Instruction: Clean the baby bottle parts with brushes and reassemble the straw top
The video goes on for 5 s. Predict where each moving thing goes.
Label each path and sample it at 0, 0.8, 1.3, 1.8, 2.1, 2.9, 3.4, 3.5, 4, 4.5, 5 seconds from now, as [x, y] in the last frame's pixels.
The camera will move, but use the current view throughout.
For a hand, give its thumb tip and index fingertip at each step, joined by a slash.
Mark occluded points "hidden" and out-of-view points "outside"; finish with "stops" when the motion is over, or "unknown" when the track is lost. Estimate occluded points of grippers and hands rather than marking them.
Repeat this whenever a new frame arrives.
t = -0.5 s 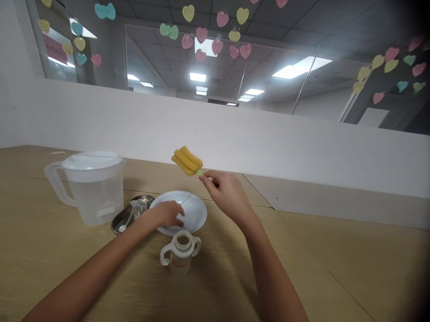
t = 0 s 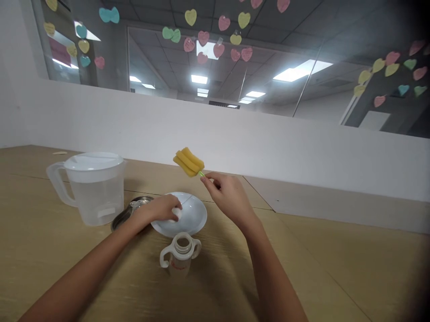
yellow sponge brush with green handle: [198, 170] [187, 180] [189, 176] [194, 170] [197, 168] [196, 169] [195, 171] stops
white bottle screw ring: [176, 213] [175, 165] [162, 161] [154, 179] [129, 208] [134, 221] [135, 216] [135, 219] [133, 224] stops
left hand: [177, 217]/[181, 208] [174, 164]/[175, 156] [164, 166]/[164, 151] [155, 184]/[158, 171] [129, 208]/[133, 201] [133, 221]/[137, 215] [136, 216]/[140, 215] [138, 219]/[140, 217] [140, 224]/[140, 219] [137, 219]/[140, 219] [137, 220]/[142, 218]
right hand: [204, 177]/[203, 186] [192, 186]/[196, 200] [195, 181]/[195, 191] [200, 177]/[199, 186] [206, 175]/[204, 188] [204, 177]/[204, 189] [202, 178]/[203, 191] [203, 178]/[202, 191] [202, 178]/[201, 189] stops

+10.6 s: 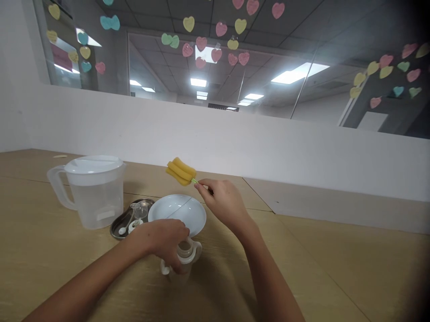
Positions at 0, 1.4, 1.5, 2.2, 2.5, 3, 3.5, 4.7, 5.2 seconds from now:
yellow sponge brush with green handle: [191, 179] [195, 192] [195, 192] [190, 193] [182, 184] [191, 190] [187, 187] [195, 191] [203, 202]
baby bottle with two handles: [182, 259] [173, 182] [174, 183] [178, 186] [163, 179] [176, 186] [174, 184] [151, 171] [160, 175]
left hand: [182, 272]/[181, 247] [173, 188]/[176, 171] [174, 188]/[177, 172] [176, 192]/[183, 177] [168, 185]/[169, 172] [177, 192]/[178, 179] [173, 191]/[176, 176] [152, 176]/[162, 170] [157, 179]/[171, 171]
right hand: [198, 184]/[197, 193] [203, 199]/[209, 213] [202, 201]/[208, 214] [195, 197]/[197, 198] [198, 197]/[191, 187] [196, 195]/[190, 188] [192, 190]/[205, 199] [211, 192]/[222, 209] [217, 195]/[224, 209]

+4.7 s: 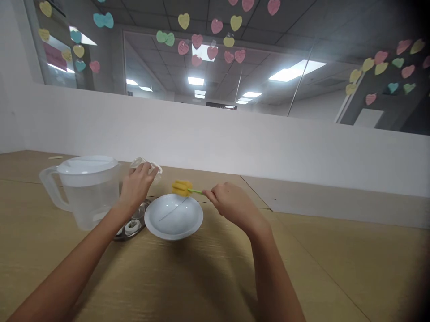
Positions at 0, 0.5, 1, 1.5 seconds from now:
yellow sponge brush with green handle: [190, 190] [199, 201] [206, 198] [198, 201]
baby bottle with two handles: [145, 171] [155, 175] [185, 205] hidden
left hand: [147, 175]/[158, 169] [152, 179]/[166, 170] [189, 218]/[194, 196] unknown

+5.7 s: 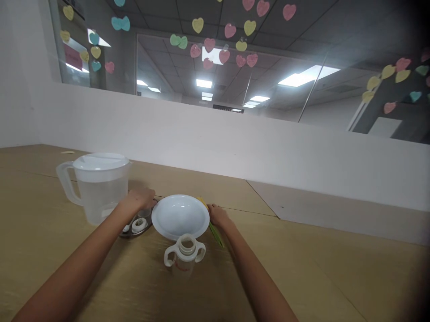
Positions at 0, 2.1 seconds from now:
left hand: [156, 203]/[151, 202] [142, 215]/[142, 218]

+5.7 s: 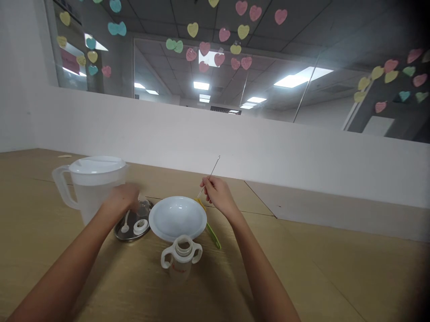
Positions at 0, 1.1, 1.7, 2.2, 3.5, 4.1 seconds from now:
thin wire straw brush: [210, 177] [239, 173] [223, 173] [221, 172] [229, 169] [228, 168]
right hand: [205, 178]/[201, 188] [225, 167]/[211, 183] [214, 169]/[204, 184] [211, 168]/[204, 184] [219, 164]/[212, 181] [219, 164]/[211, 181]

